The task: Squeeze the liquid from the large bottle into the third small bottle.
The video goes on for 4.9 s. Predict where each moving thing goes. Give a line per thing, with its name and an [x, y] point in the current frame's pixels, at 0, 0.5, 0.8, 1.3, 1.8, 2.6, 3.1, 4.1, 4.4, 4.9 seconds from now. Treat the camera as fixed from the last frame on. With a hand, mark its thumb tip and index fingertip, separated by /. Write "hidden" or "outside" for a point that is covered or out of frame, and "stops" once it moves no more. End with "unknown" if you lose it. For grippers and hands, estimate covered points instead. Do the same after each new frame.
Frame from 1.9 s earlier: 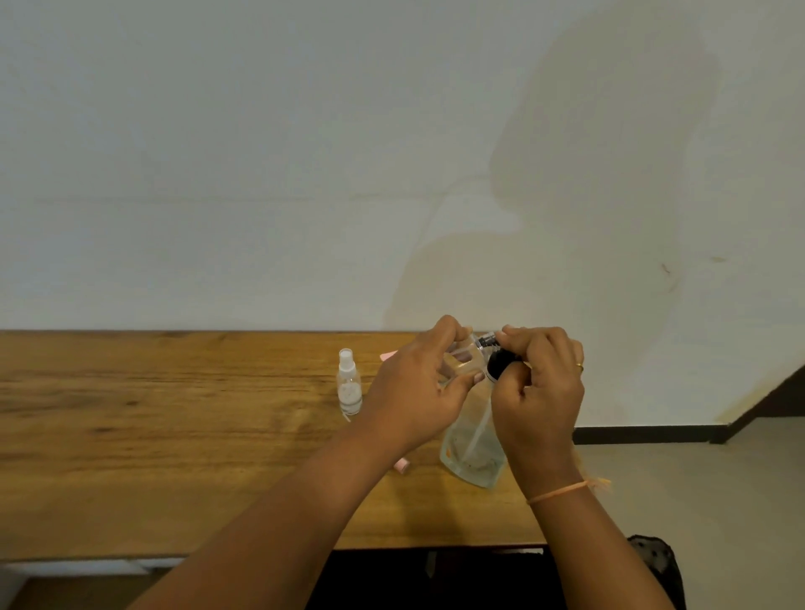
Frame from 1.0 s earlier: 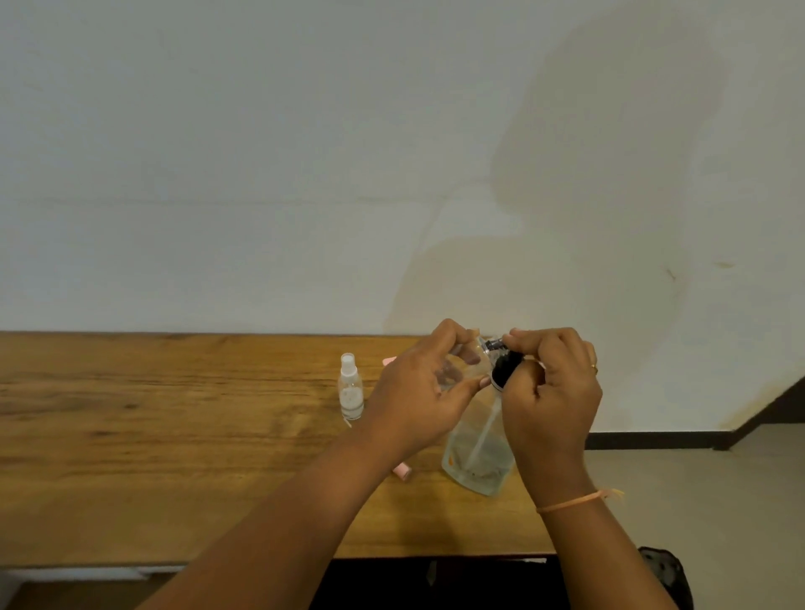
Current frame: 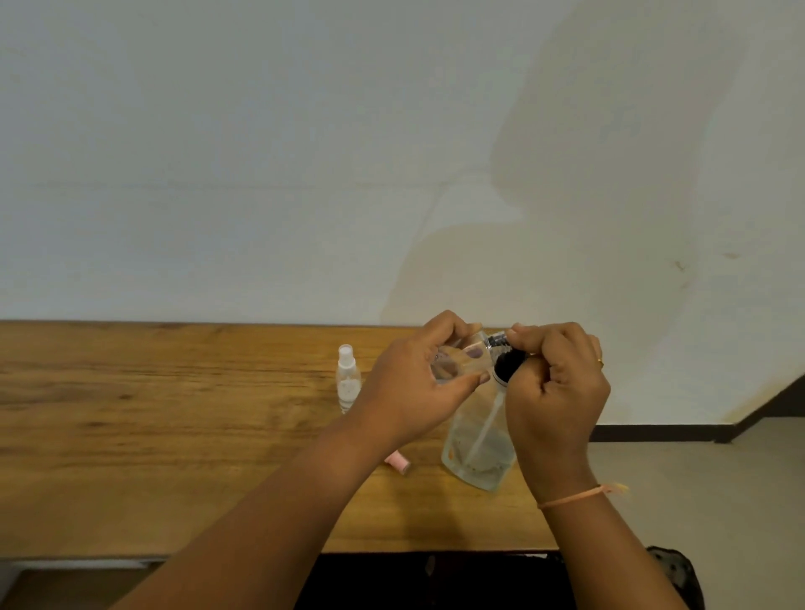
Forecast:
left hand: [494, 370]/[472, 349] [496, 366]/[490, 335] [495, 369]/[478, 349] [497, 370]/[475, 349] [498, 366]/[486, 334] [494, 371]/[478, 350] [498, 364]/[487, 330] [499, 378]/[480, 349] [499, 370]/[488, 330] [504, 377]/[486, 340]

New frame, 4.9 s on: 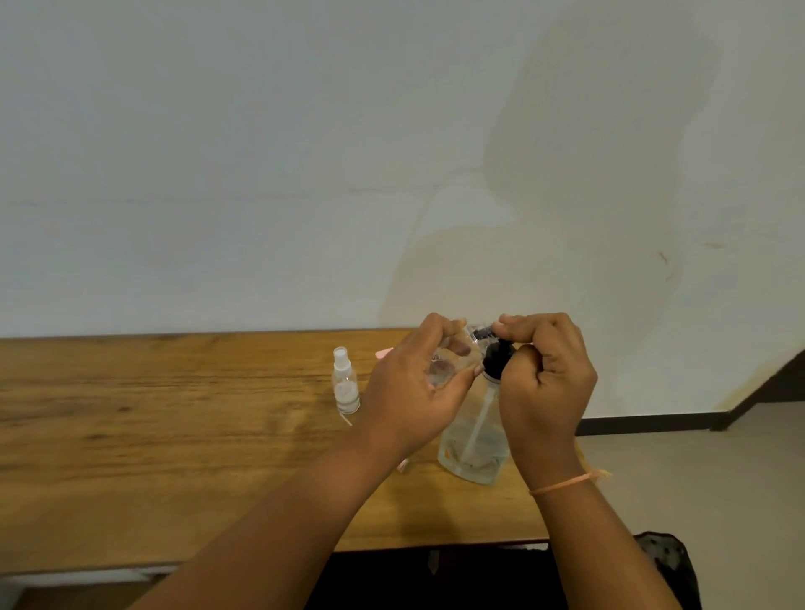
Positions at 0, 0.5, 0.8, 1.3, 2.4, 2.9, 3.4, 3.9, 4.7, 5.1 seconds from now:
left hand: [491, 368]/[472, 334] [482, 369]/[463, 348] [479, 363]/[469, 329] [479, 369]/[468, 341] [479, 364]/[467, 339] [478, 359]/[469, 331] [480, 364]/[465, 341] [479, 368]/[462, 344] [482, 366]/[467, 346] [480, 369]/[468, 348]

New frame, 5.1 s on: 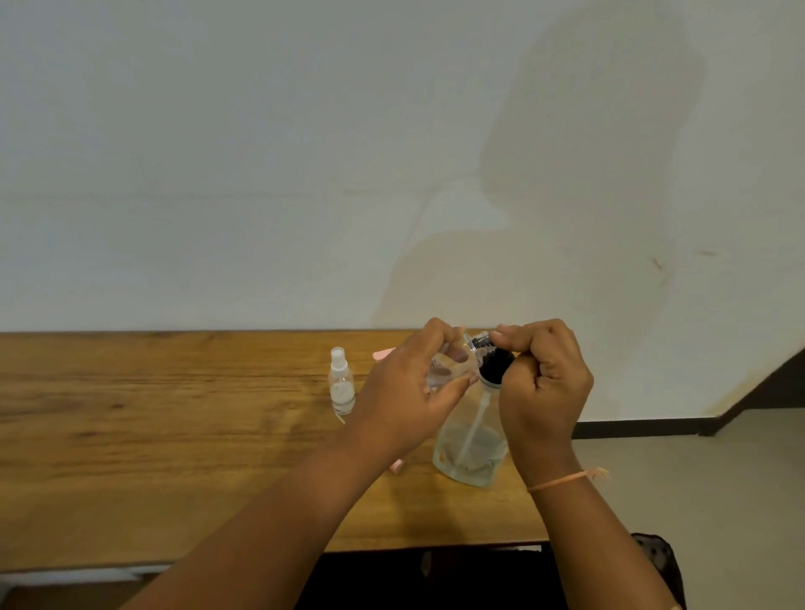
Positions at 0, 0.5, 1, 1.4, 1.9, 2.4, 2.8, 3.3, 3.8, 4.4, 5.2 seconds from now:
left hand: [478, 373]/[467, 352] [482, 366]/[472, 328] [482, 372]/[468, 336] [482, 372]/[464, 348] [484, 369]/[464, 341] [481, 368]/[468, 330] [485, 375]/[466, 344] [485, 375]/[468, 343] [485, 371]/[469, 335] [484, 370]/[468, 336] [483, 375]/[468, 347]

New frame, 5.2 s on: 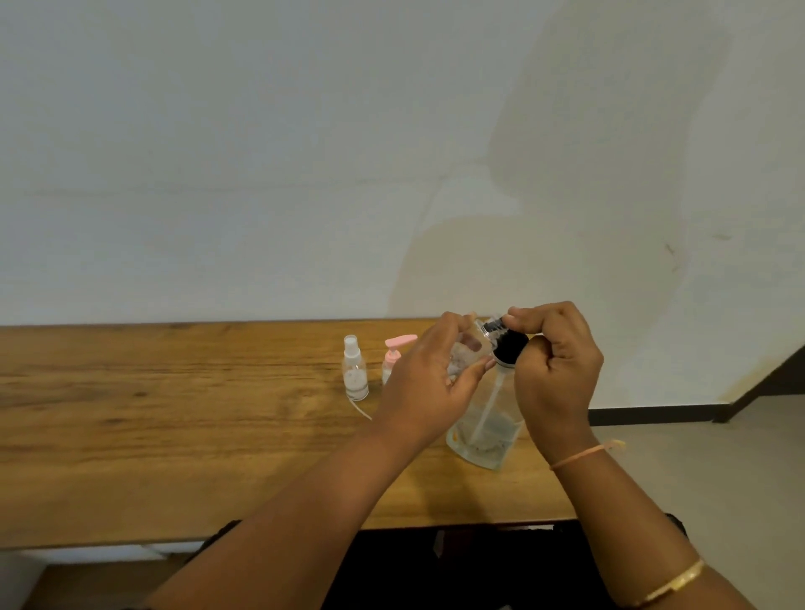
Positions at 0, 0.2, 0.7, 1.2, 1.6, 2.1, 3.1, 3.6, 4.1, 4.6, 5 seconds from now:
left hand: [494, 358]/[480, 331] [498, 356]/[480, 319] [494, 358]/[480, 329] [496, 355]/[480, 322] [496, 351]/[478, 311] [497, 353]/[481, 316] [496, 360]/[481, 329] [495, 358]/[480, 324] [498, 354]/[481, 325] [497, 351]/[481, 312] [499, 355]/[482, 318]

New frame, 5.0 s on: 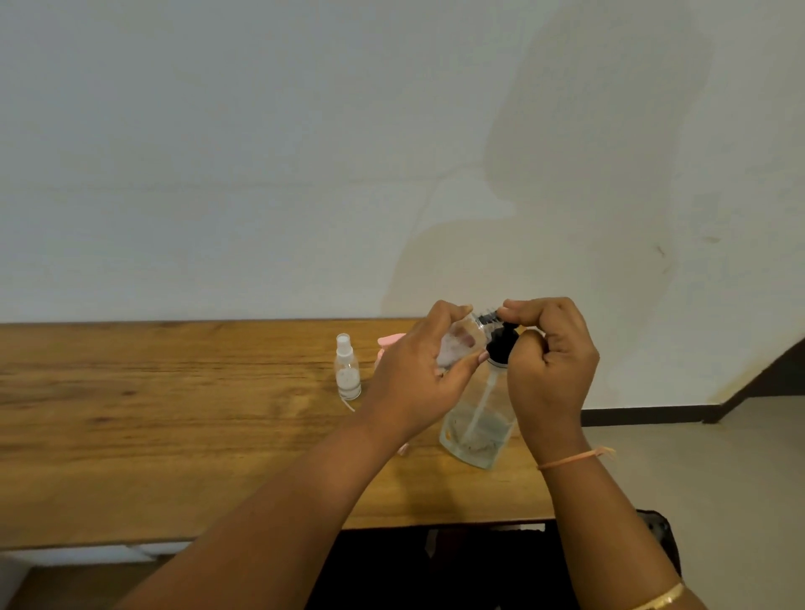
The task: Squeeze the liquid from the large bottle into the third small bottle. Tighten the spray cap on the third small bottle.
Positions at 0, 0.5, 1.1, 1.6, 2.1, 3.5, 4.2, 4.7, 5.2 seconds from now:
small clear plastic bottle: [460, 342] [460, 349] [461, 349] [462, 351] [462, 349] [420, 329] [334, 360] [321, 361] [284, 363]
pink spray cap with dip tube: [402, 449] [402, 449] [402, 449] [402, 449] [402, 449] [402, 449] [402, 449] [381, 437] [372, 381]
left hand: [490, 354]/[474, 317] [488, 358]/[472, 327] [489, 359]/[472, 321] [491, 360]/[475, 326] [489, 355]/[473, 322] [447, 330]/[433, 310] [367, 363]/[339, 342] [349, 367]/[322, 343] [315, 369]/[285, 343]
right hand: [533, 334]/[501, 313] [528, 339]/[500, 317] [529, 339]/[502, 317] [531, 338]/[502, 320] [531, 331]/[503, 314] [529, 328]/[510, 304] [427, 356]/[404, 351] [378, 432]/[377, 419] [367, 383]/[363, 381]

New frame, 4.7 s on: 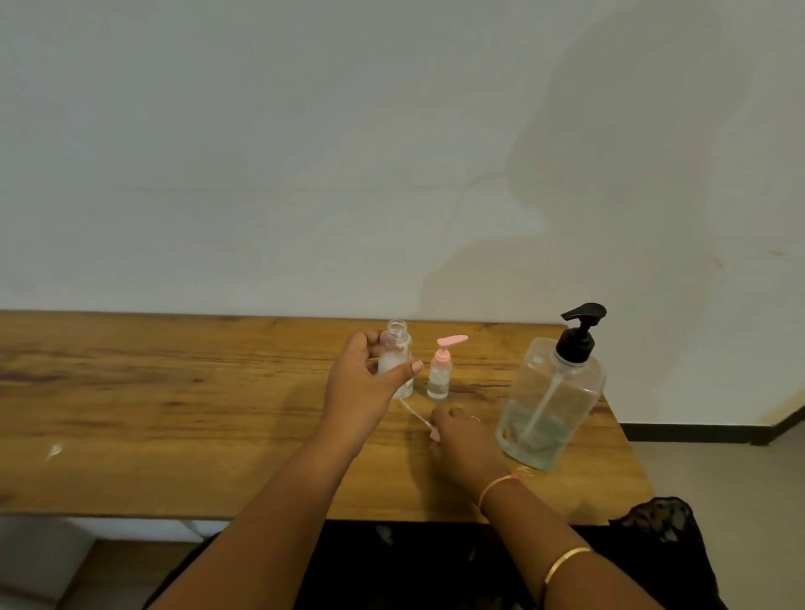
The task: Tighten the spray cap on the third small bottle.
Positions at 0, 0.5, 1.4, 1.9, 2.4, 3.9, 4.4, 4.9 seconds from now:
small clear plastic bottle: [394, 356] [355, 357] [380, 373] [388, 378] [393, 382] [391, 396] [385, 390] [346, 381]
pink spray cap with dip tube: [436, 434] [443, 377] [420, 366] [426, 367] [429, 368] [420, 385] [406, 361] [349, 357]
left hand: [420, 363]/[395, 339] [384, 364]/[355, 338] [397, 387]/[388, 360] [411, 389]/[403, 359] [412, 390]/[404, 359] [412, 419]/[411, 389] [406, 398]/[397, 378] [366, 385]/[349, 360]
right hand: [433, 429]/[432, 417] [437, 379]/[432, 377] [409, 372]/[399, 345] [402, 356]/[435, 374] [405, 363]/[425, 362] [396, 401]/[405, 381] [383, 369]/[396, 373] [409, 394]/[417, 382]

